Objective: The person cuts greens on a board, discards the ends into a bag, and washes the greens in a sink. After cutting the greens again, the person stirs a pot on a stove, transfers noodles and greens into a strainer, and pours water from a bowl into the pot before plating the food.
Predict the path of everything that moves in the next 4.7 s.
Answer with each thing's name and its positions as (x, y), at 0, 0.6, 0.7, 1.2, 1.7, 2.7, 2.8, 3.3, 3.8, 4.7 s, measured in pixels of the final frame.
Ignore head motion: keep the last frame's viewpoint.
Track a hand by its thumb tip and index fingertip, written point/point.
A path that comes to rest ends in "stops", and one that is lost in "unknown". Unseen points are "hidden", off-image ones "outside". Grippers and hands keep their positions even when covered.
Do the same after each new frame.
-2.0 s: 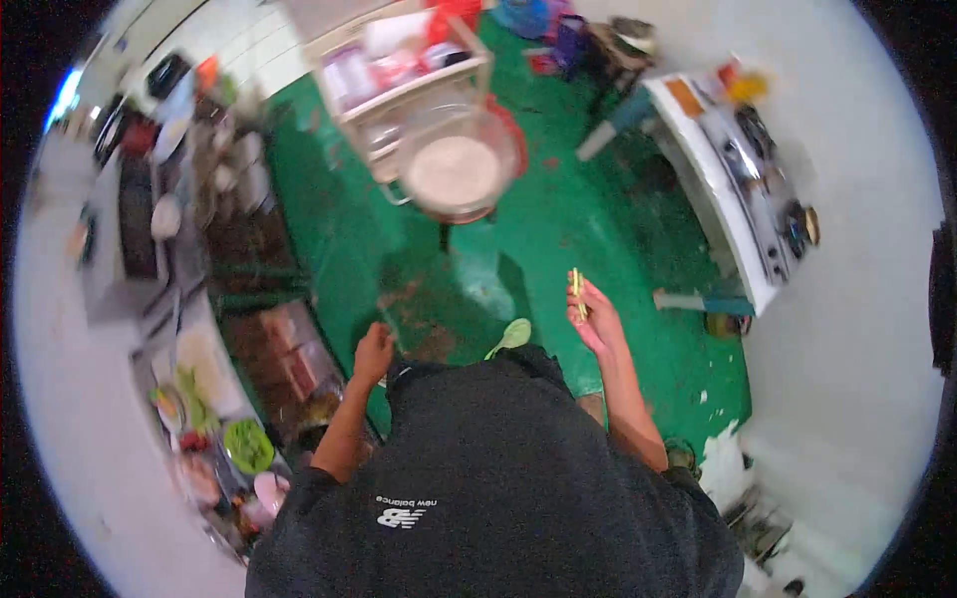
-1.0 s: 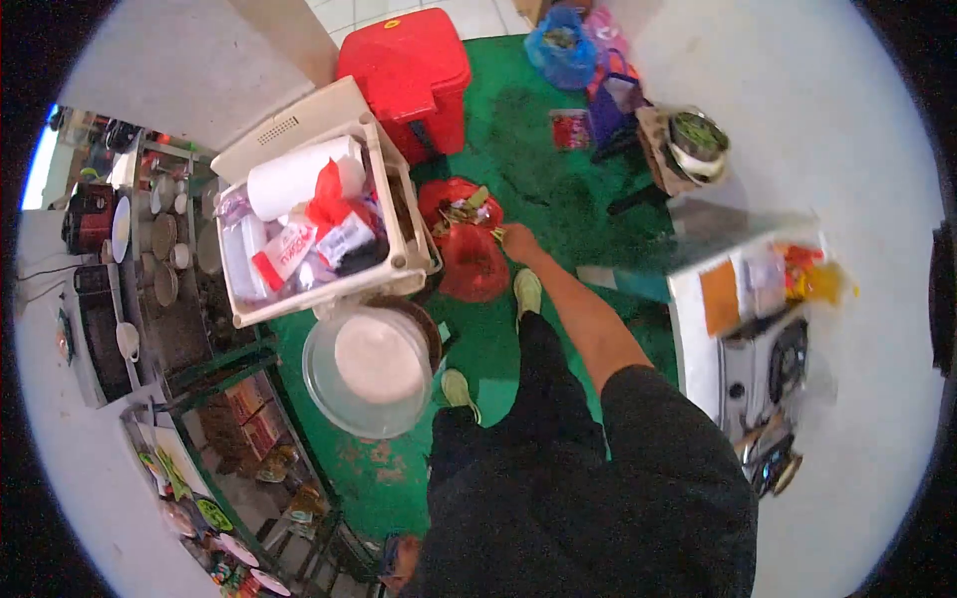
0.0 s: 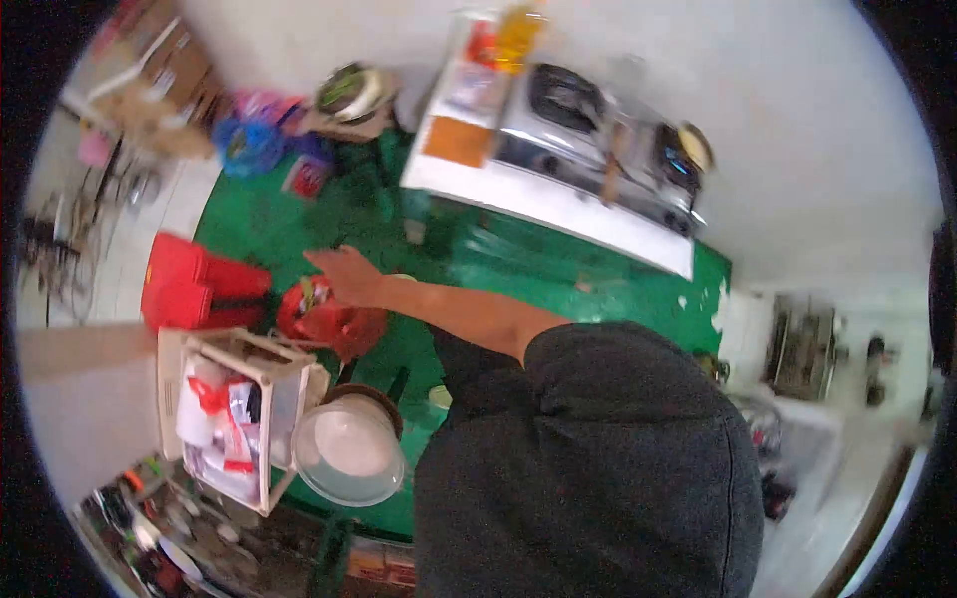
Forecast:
left hand: (414, 472)/(415, 477) (444, 436)/(435, 436) (464, 400)/(455, 399) (607, 210)/(597, 205) (613, 166)/(599, 174) (605, 171)/(592, 178) (603, 169)/(590, 177) (602, 167)/(591, 178) (610, 174)/(607, 180) (610, 169)/(611, 180)
right hand: (323, 264)/(308, 246) (626, 303)/(630, 298) (641, 251)/(648, 242) (618, 144)/(649, 139) (637, 155)/(663, 155) (664, 224)/(670, 226) (664, 221)/(670, 227) (664, 222)/(671, 226) (631, 190)/(644, 188) (621, 153)/(661, 158)

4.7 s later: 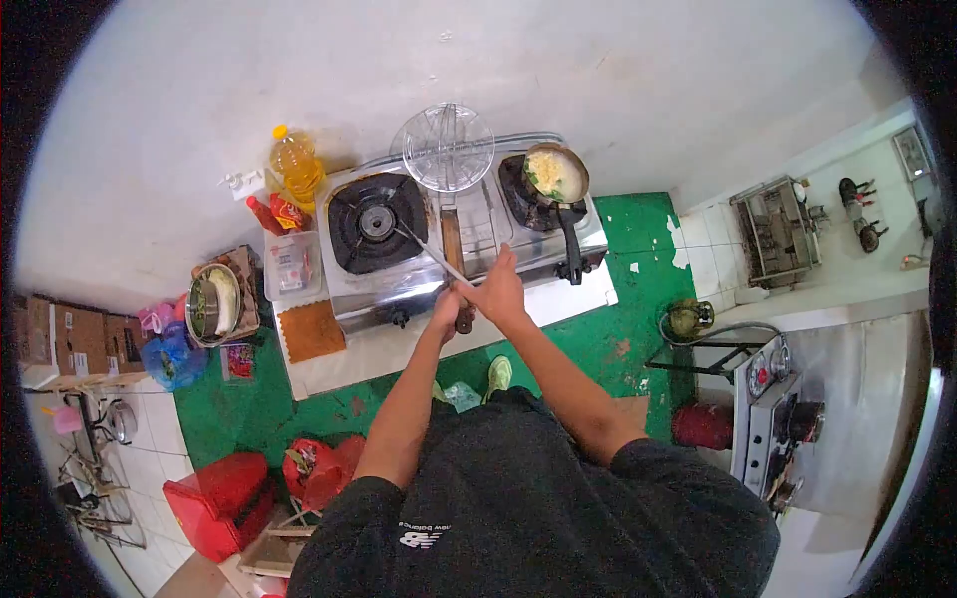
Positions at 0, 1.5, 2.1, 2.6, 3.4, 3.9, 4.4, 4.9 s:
wire strainer with wooden handle: (449, 188) (481, 200) (491, 182) (512, 162) (555, 193) (561, 185) (541, 178) (541, 179)
metal tongs: (440, 259) (588, 177) (588, 183) (602, 170) (587, 169) (591, 168) (618, 159) (647, 128)
yellow noodles with greens: (546, 175) (546, 175) (545, 171) (550, 174) (543, 175) (540, 180) (565, 175) (588, 147)
left hand: (464, 280)/(472, 290) (506, 302)/(501, 301) (512, 285)/(510, 286) (540, 265)/(531, 269) (598, 285)/(591, 284) (602, 279)/(595, 280) (582, 260)/(575, 262) (574, 253)/(567, 255)
right hand: (458, 280)/(512, 243) (610, 194)/(620, 177) (609, 197)/(618, 181) (624, 178)/(630, 169) (615, 180)/(614, 156) (616, 172)/(618, 159) (648, 165)/(651, 155) (681, 138)/(686, 138)

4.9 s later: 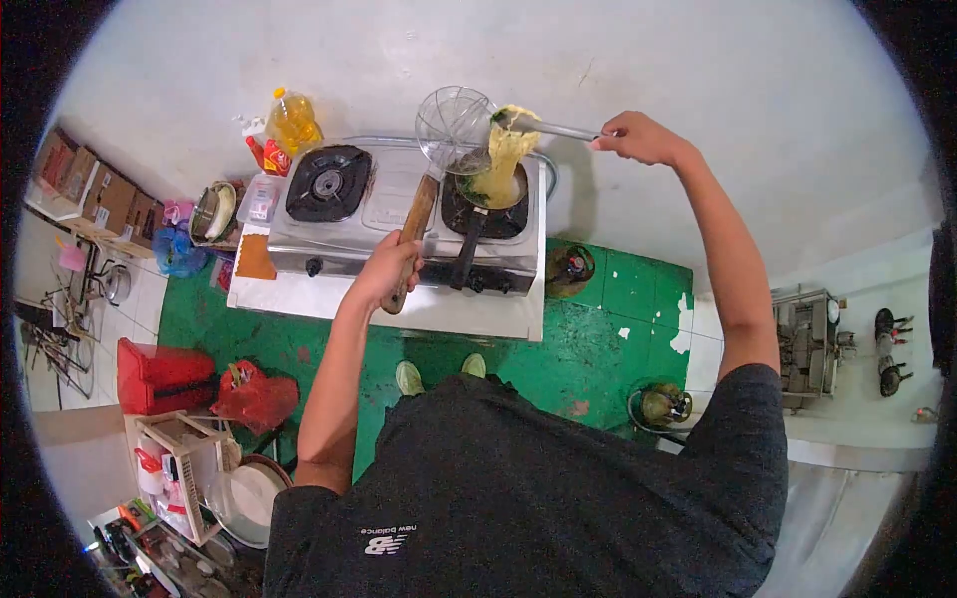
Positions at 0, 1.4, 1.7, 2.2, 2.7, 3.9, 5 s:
wire strainer with wooden handle: (438, 169) (458, 177) (459, 179) (463, 161) (463, 165) (473, 181) (474, 162)
metal tongs: (556, 129) (526, 140) (544, 136) (551, 184) (564, 170) (553, 73) (561, 191)
yellow noodles with greens: (505, 149) (485, 153) (487, 153) (489, 136) (489, 141) (500, 157) (501, 134)
left hand: (419, 238)/(417, 241) (432, 259)/(430, 259) (432, 256)/(430, 257) (433, 241)/(431, 242) (435, 243)/(434, 243) (447, 256)/(445, 259) (446, 235)/(443, 240)
right hand: (594, 142)/(614, 149) (558, 157)/(573, 139) (575, 153)/(593, 135) (581, 198)/(603, 191) (598, 186)/(614, 184) (589, 81)/(601, 68) (591, 207)/(609, 197)

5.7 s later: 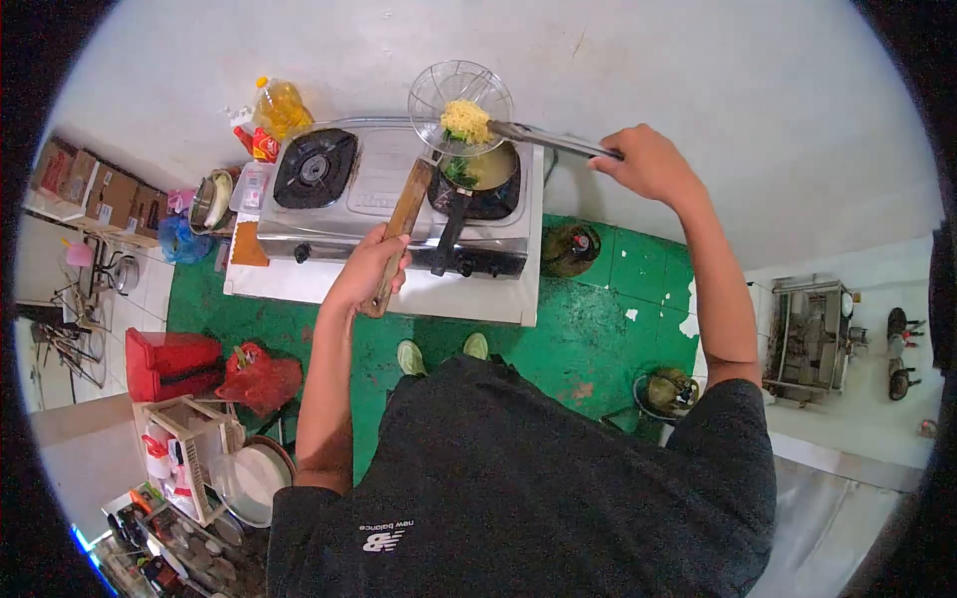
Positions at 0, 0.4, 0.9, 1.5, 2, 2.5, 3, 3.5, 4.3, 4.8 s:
metal tongs: (556, 142) (547, 118) (521, 165) (514, 158) (527, 153) (545, 130) (545, 58) (526, 102) (512, 159) (508, 165)
right hand: (595, 162)/(616, 157) (587, 137)/(611, 134) (551, 181)/(570, 159) (539, 172)/(548, 142) (554, 161)/(566, 147) (585, 140)/(601, 128) (590, 68)/(614, 61) (565, 116)/(583, 89) (537, 177)/(557, 155) (526, 182)/(546, 168)

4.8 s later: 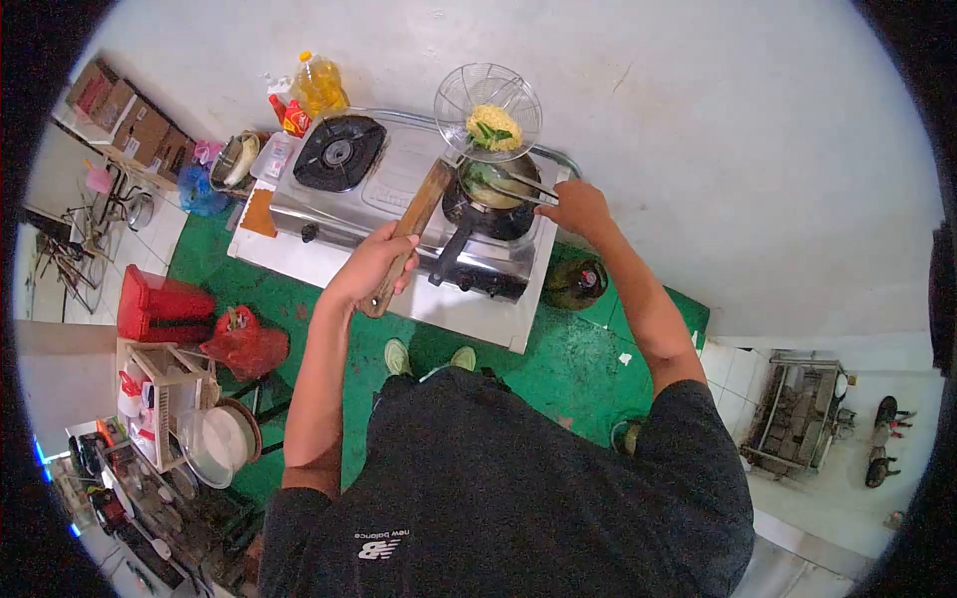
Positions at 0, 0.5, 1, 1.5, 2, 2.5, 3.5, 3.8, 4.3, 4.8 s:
metal tongs: (526, 188) (543, 192) (575, 153) (555, 133) (553, 186) (514, 196) (552, 190) (568, 156) (546, 134) (552, 189)
right hand: (540, 209)/(564, 199) (568, 212)/(588, 206) (610, 176)/(636, 177) (581, 157)/(605, 142) (586, 206)/(612, 192) (519, 215)/(551, 204) (574, 208)/(603, 203) (595, 182)/(630, 181) (574, 162)/(607, 148) (577, 210)/(609, 199)

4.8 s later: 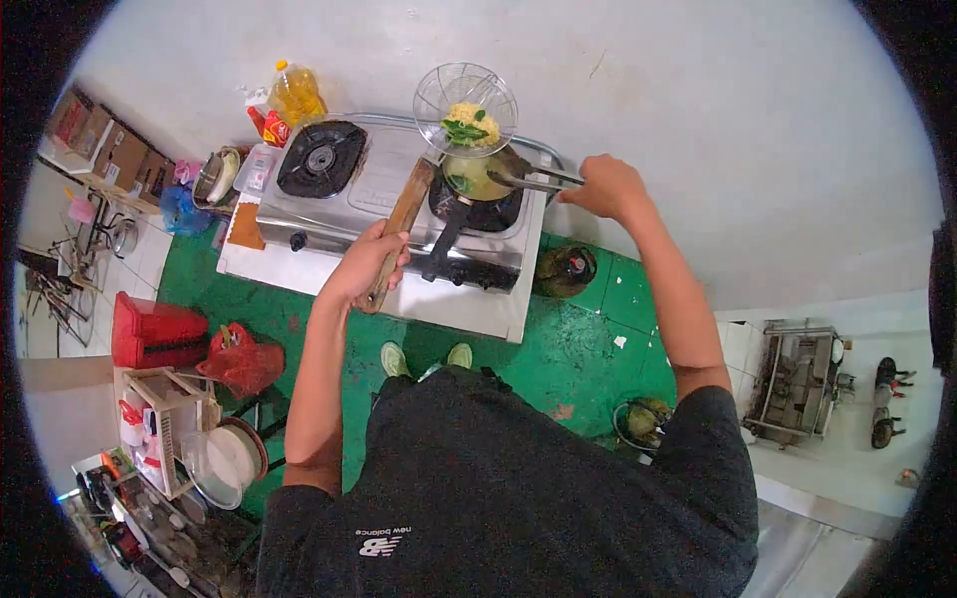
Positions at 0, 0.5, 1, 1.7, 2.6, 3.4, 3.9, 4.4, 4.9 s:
metal tongs: (538, 176) (516, 175) (529, 171) (569, 116) (560, 136) (512, 182) (536, 174) (554, 96) (544, 102)
right hand: (564, 195)/(594, 182) (545, 187)/(555, 158) (555, 181)/(569, 163) (615, 132)/(642, 129) (593, 161)/(620, 143) (530, 201)/(554, 186) (565, 189)/(586, 174) (598, 112)/(624, 105) (581, 119)/(606, 104)

